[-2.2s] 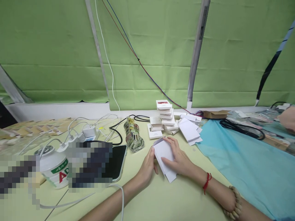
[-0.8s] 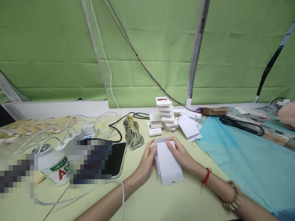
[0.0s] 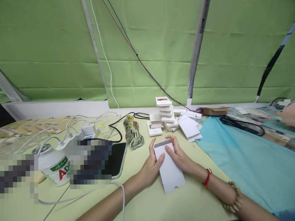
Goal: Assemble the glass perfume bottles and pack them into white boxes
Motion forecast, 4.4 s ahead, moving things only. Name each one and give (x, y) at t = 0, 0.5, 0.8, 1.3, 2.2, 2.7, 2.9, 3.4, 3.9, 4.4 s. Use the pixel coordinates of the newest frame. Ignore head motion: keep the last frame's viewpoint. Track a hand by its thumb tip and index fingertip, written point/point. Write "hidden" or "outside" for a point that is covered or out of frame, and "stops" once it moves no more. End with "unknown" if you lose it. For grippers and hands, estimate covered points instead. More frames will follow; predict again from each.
white folded cardboard insert: (169, 166) (170, 168) (171, 168) (169, 164) (167, 162) (168, 162) (167, 163) (165, 162) (165, 158) (167, 162)
left hand: (163, 152)/(154, 138) (164, 154)/(161, 145) (164, 154)/(161, 147) (158, 147)/(159, 144) (157, 146)/(159, 142) (156, 146)/(159, 142) (157, 146)/(159, 142) (152, 145)/(155, 140) (149, 144)/(151, 138) (159, 150)/(153, 138)
right hand: (167, 145)/(165, 140) (167, 145)/(164, 145) (167, 146)/(164, 146) (166, 148)/(164, 146) (167, 148)/(166, 142) (168, 146)/(168, 143) (168, 145)/(168, 144) (169, 142)/(168, 143) (167, 144)/(168, 139) (168, 145)/(166, 143)

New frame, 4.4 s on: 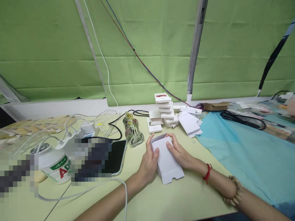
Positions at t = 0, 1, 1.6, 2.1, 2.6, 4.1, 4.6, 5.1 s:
white folded cardboard insert: (167, 158) (167, 161) (170, 163) (170, 164) (165, 159) (167, 166) (169, 167) (166, 167)
left hand: (158, 147)/(152, 135) (154, 150)/(155, 143) (160, 153)/(159, 144) (157, 151)/(159, 144) (154, 144)/(157, 141) (156, 146)/(157, 140) (159, 152)/(160, 145) (156, 147)/(160, 145)
right hand: (167, 141)/(165, 139) (172, 138)/(165, 134) (174, 135)/(162, 135) (171, 137)/(162, 134) (165, 145)/(164, 139) (168, 142)/(168, 144) (170, 142)/(169, 144) (169, 140)/(167, 140)

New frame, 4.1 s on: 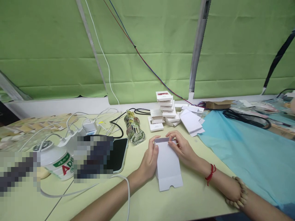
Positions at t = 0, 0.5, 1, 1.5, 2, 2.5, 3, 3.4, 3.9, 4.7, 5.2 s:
white folded cardboard insert: (168, 164) (170, 166) (168, 165) (165, 158) (166, 157) (164, 163) (165, 158) stops
left hand: (157, 144)/(159, 138) (160, 150)/(161, 144) (158, 145)/(161, 144) (152, 141)/(156, 140) (153, 141)/(156, 139) (162, 147)/(160, 141) (151, 140)/(157, 139) (150, 139)/(157, 139) (152, 140)/(157, 139) (154, 141)/(157, 139) (152, 138)/(157, 139)
right hand: (169, 140)/(169, 142) (171, 140)/(171, 142) (171, 138)/(169, 138) (169, 139)/(161, 142) (172, 135)/(160, 138) (171, 136)/(160, 139) (168, 140)/(160, 137) (169, 140)/(161, 136) (172, 137)/(164, 132) stops

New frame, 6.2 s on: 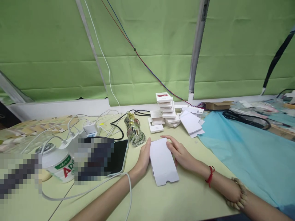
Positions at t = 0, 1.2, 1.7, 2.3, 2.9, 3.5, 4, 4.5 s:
white folded cardboard insert: (164, 161) (158, 157) (159, 156) (160, 159) (163, 165) (163, 174) (168, 178) (160, 148)
white printed perfume box: (164, 98) (164, 98) (163, 97) (165, 92) (154, 120) (159, 132) (148, 139) (142, 134)
left hand: (151, 138)/(158, 147) (149, 135)/(156, 139) (148, 136)/(155, 142) (149, 137)/(158, 143) (153, 139)/(157, 145) (159, 143)/(165, 148) (161, 147)/(166, 155) (146, 139)/(159, 140)
right hand: (167, 143)/(161, 138) (146, 132)/(144, 134) (166, 110)/(162, 106) (169, 105)/(168, 97) (160, 104)/(155, 104) (157, 119)/(153, 118) (151, 127)/(148, 128) (150, 119)/(143, 116)

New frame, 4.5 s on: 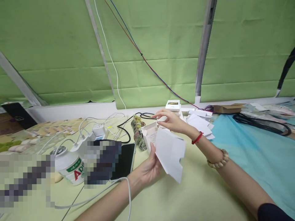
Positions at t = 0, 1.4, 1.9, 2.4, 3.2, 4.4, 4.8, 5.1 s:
white folded cardboard insert: (169, 153) (158, 125) (156, 129) (155, 130) (153, 129) (166, 115) (162, 122) (159, 124)
white printed perfume box: (151, 138) (159, 148) stops
left hand: (154, 142)/(167, 144) (149, 134)/(160, 133) (150, 135)/(158, 132) (150, 137)/(161, 136) (149, 136)/(166, 140) (152, 143)/(146, 131) (154, 143)/(148, 132) (154, 144)/(147, 136)
right hand: (158, 122)/(151, 119) (153, 126)/(156, 101) (155, 120)/(153, 118) (153, 118)/(153, 117) (147, 138)/(154, 103) (168, 104)/(166, 102) (164, 109)/(163, 108) (159, 112)/(161, 108)

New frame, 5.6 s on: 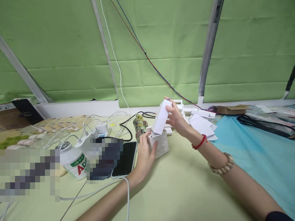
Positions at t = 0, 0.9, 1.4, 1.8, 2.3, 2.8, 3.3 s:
white folded cardboard insert: (161, 117) (158, 123) (161, 126) (162, 125) (161, 129) (166, 133) (167, 134)
white printed perfume box: (159, 144) (158, 144) (160, 144) (162, 143) (163, 144) (166, 149) (167, 150)
left hand: (155, 142)/(152, 133) (157, 143)/(149, 138) (158, 145)/(151, 136) (158, 145)/(153, 136) (157, 144)/(151, 134) (159, 145)/(154, 134) (158, 146)/(162, 142)
right hand: (165, 107)/(164, 99) (158, 118)/(160, 110) (160, 122)/(159, 114) (160, 122)/(158, 115) (159, 122)/(158, 121) (160, 130)/(164, 129) (163, 133)/(166, 133)

